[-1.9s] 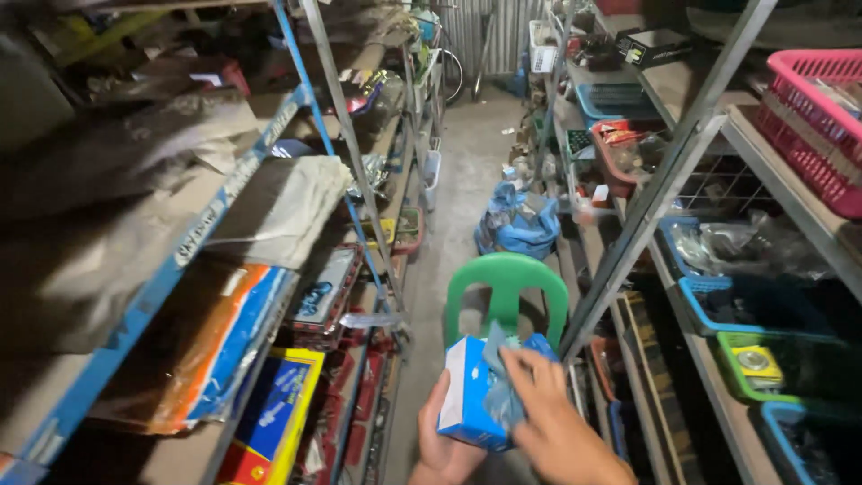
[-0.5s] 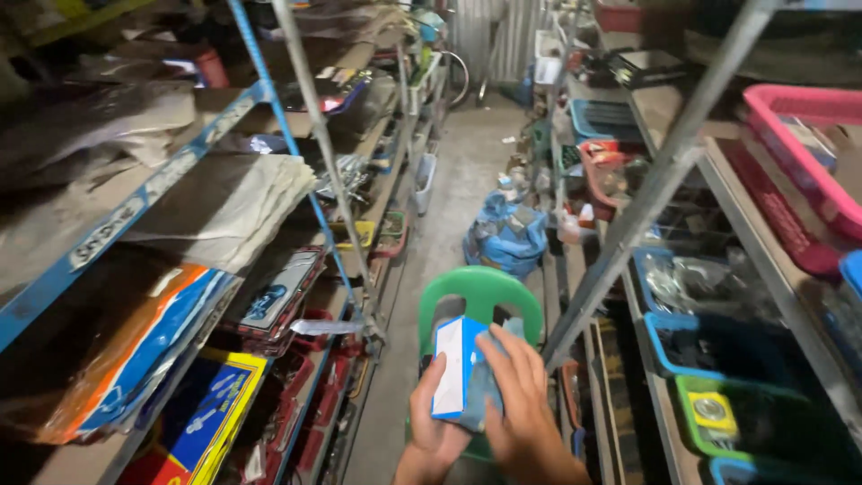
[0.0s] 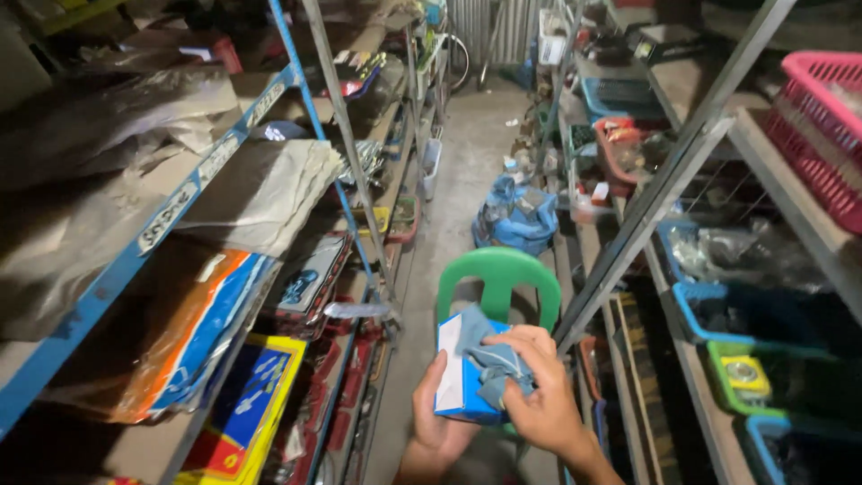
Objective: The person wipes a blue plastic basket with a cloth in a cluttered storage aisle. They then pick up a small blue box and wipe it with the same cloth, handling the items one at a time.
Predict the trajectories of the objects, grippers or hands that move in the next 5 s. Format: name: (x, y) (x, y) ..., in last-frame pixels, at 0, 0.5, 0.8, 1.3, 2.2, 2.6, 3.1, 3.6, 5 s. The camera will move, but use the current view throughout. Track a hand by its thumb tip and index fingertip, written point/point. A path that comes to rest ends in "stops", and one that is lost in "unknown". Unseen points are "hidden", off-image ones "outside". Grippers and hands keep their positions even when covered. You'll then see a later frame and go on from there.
small blue box with white label: (471, 368) (453, 406) (468, 403) (520, 329) (466, 364) (444, 420) (462, 404) (540, 358) (445, 413)
gray-blue cloth: (493, 358) (453, 421) (475, 381) (553, 332) (487, 380) (458, 385) (482, 376) (561, 321) (432, 422)
left hand: (441, 357)/(476, 339) (419, 405)/(447, 394) (446, 394)/(476, 372) (496, 323)/(524, 312) (440, 359)/(464, 343) (422, 408)/(458, 387) (443, 387)/(479, 371) (520, 341)/(548, 328) (417, 415)/(442, 401)
right hand: (510, 390)/(489, 346) (445, 463)/(440, 406) (477, 406)/(462, 365) (547, 373)/(543, 319) (483, 396)/(480, 353) (456, 412)/(459, 368) (477, 403)/(478, 359) (561, 339)/(556, 304) (427, 453)/(431, 409)

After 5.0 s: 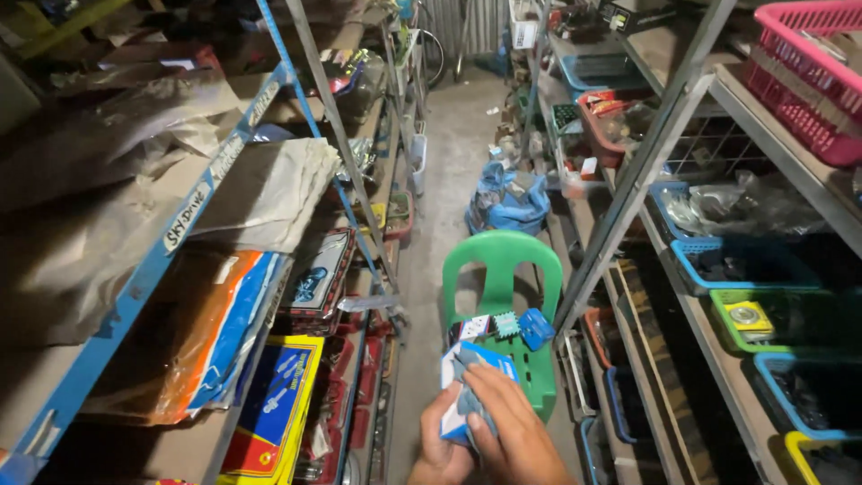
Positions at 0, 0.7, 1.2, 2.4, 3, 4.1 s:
small blue box with white label: (475, 389) (547, 327) (563, 324) (475, 424) (514, 369) (547, 303)
gray-blue cloth: (471, 391) (573, 285) (580, 276) (487, 385) (536, 330) (576, 264)
left hand: (449, 394)/(471, 378) (533, 324)/(549, 306) (549, 313)/(563, 300) (462, 423)/(484, 395) (498, 366)/(519, 342) (537, 302)/(548, 284)
right hand: (471, 420)/(469, 379) (581, 304)/(567, 273) (590, 287)/(573, 263) (488, 417)/(488, 372) (540, 358)/(535, 318) (577, 299)/(566, 265)

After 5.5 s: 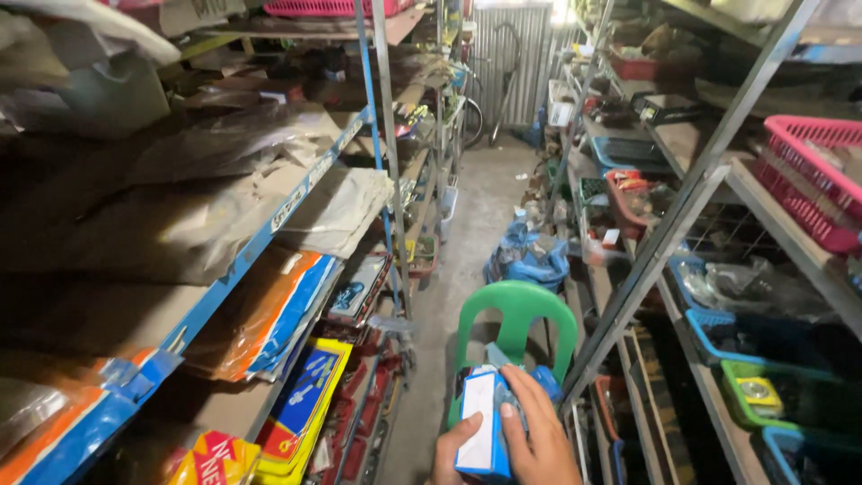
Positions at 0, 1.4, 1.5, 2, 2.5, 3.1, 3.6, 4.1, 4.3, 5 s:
small blue box with white label: (485, 423) (542, 392) (524, 388) (483, 410) (504, 415) (577, 420) (589, 424) (537, 410) (512, 410) (478, 380)
gray-blue cloth: (506, 391) (576, 351) (557, 349) (509, 373) (533, 373) (613, 385) (627, 390) (571, 382) (539, 374) (502, 365)
left hand: (474, 424)/(494, 405) (533, 388)/(543, 369) (511, 390)/(522, 373) (469, 409)/(476, 393) (501, 424)/(520, 395) (563, 421)/(568, 395) (576, 422)/(579, 404) (526, 409)/(542, 398) (503, 408)/(521, 393) (488, 408)/(470, 379)
right hand: (507, 413)/(505, 375) (577, 379)/(573, 341) (558, 374)/(557, 340) (501, 410)/(508, 370) (527, 420)/(531, 379) (616, 412)/(613, 371) (629, 408)/(619, 372) (568, 408)/(567, 371) (537, 401)/(536, 364) (491, 402)/(495, 368)

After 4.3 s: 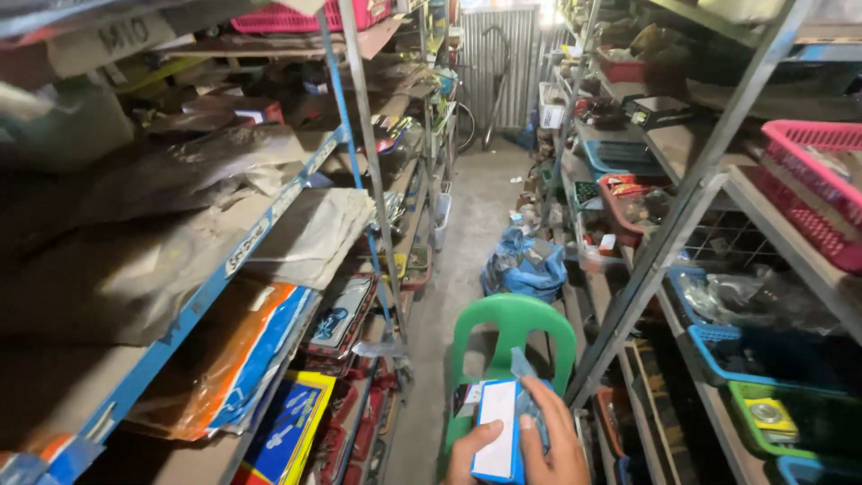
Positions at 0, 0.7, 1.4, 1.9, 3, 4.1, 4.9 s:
small blue box with white label: (501, 430) (464, 400) (568, 421) (563, 428) (465, 411) (567, 439) (547, 425)
gray-blue cloth: (527, 395) (489, 385) (592, 373) (591, 374) (492, 392) (594, 389) (591, 393)
left hand: (491, 429)/(510, 410) (475, 431)/(455, 399) (559, 419)/(554, 380) (553, 420)/(565, 402) (441, 403)/(457, 379) (549, 421)/(548, 393) (523, 407)/(533, 385)
right hand: (525, 424)/(524, 385) (477, 425)/(482, 388) (599, 407)/(592, 360) (602, 424)/(591, 376) (491, 431)/(485, 388) (602, 447)/(581, 397) (588, 440)/(577, 383)

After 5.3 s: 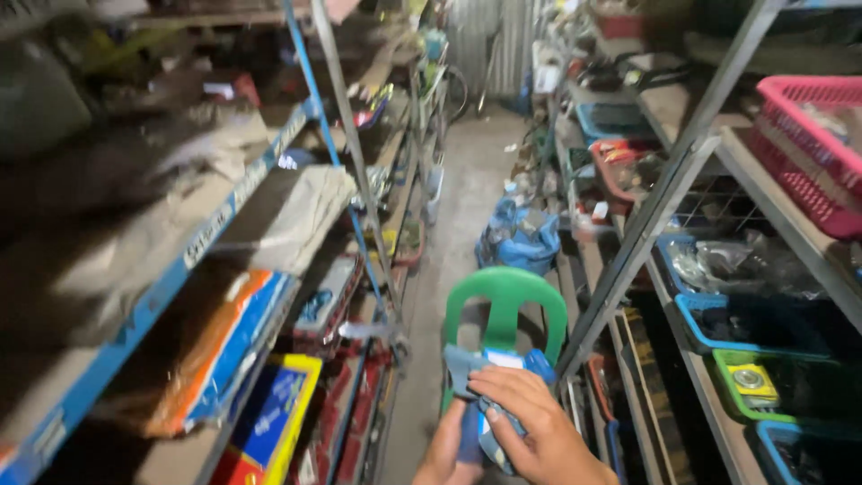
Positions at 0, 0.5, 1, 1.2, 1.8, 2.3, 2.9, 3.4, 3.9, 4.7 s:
small blue box with white label: (486, 406) (468, 396) (493, 420) (503, 395) (501, 412) (485, 400) (454, 410) (494, 410) (497, 408) (472, 391)
gray-blue cloth: (475, 384) (449, 391) (515, 385) (526, 409) (541, 383) (503, 360) (459, 367) (501, 379) (528, 413) (478, 391)
left hand: (463, 395)/(489, 387) (441, 389)/(458, 377) (478, 401)/(489, 389) (481, 400)/(485, 381) (481, 400)/(497, 389) (465, 385)/(475, 369) (436, 390)/(453, 375) (476, 396)/(484, 378) (470, 405)/(482, 391) (447, 376)/(472, 373)
right hand: (492, 420)/(472, 388) (449, 437)/(451, 398) (512, 418)/(509, 382) (518, 431)/(511, 389) (531, 418)/(526, 385) (500, 382)/(496, 357) (456, 389)/(454, 357) (496, 391)/(497, 375) (525, 438)/(512, 400) (479, 427)/(473, 392)

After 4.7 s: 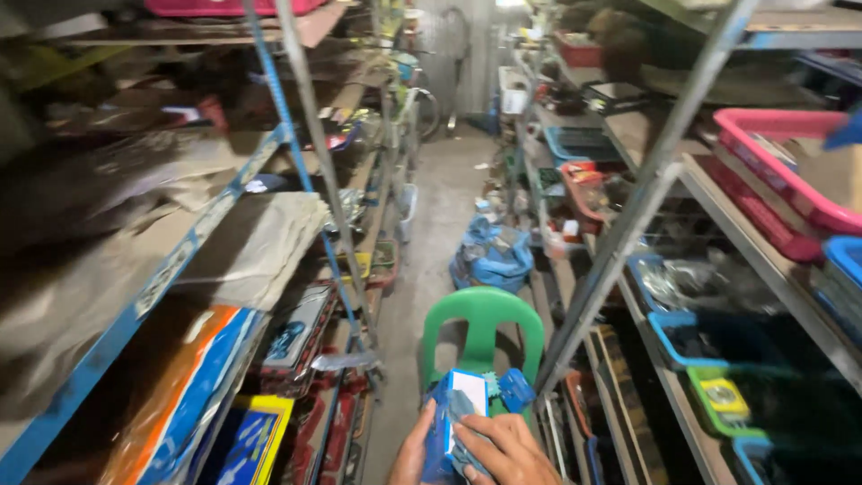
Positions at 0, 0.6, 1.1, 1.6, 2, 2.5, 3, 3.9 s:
small blue box with white label: (455, 423) (461, 419) (499, 445) (481, 444) (463, 423) (473, 455) (469, 429) (468, 441)
gray-blue cloth: (463, 428) (465, 427) (515, 433) (524, 403) (489, 425) (499, 400) (487, 422) (493, 436)
left hand: (429, 408)/(455, 404) (437, 402)/(462, 403) (473, 427)/(489, 412) (458, 457)/(466, 443) (435, 418)/(446, 405) (456, 425)/(473, 409) (449, 404)/(476, 399) (442, 432)/(458, 417)
right hand: (466, 467)/(459, 430) (466, 463)/(460, 427) (517, 467)/(508, 432) (523, 442)/(510, 409) (475, 448)/(489, 451) (486, 432)/(491, 393) (474, 458)/(475, 408) (503, 463)/(490, 441)

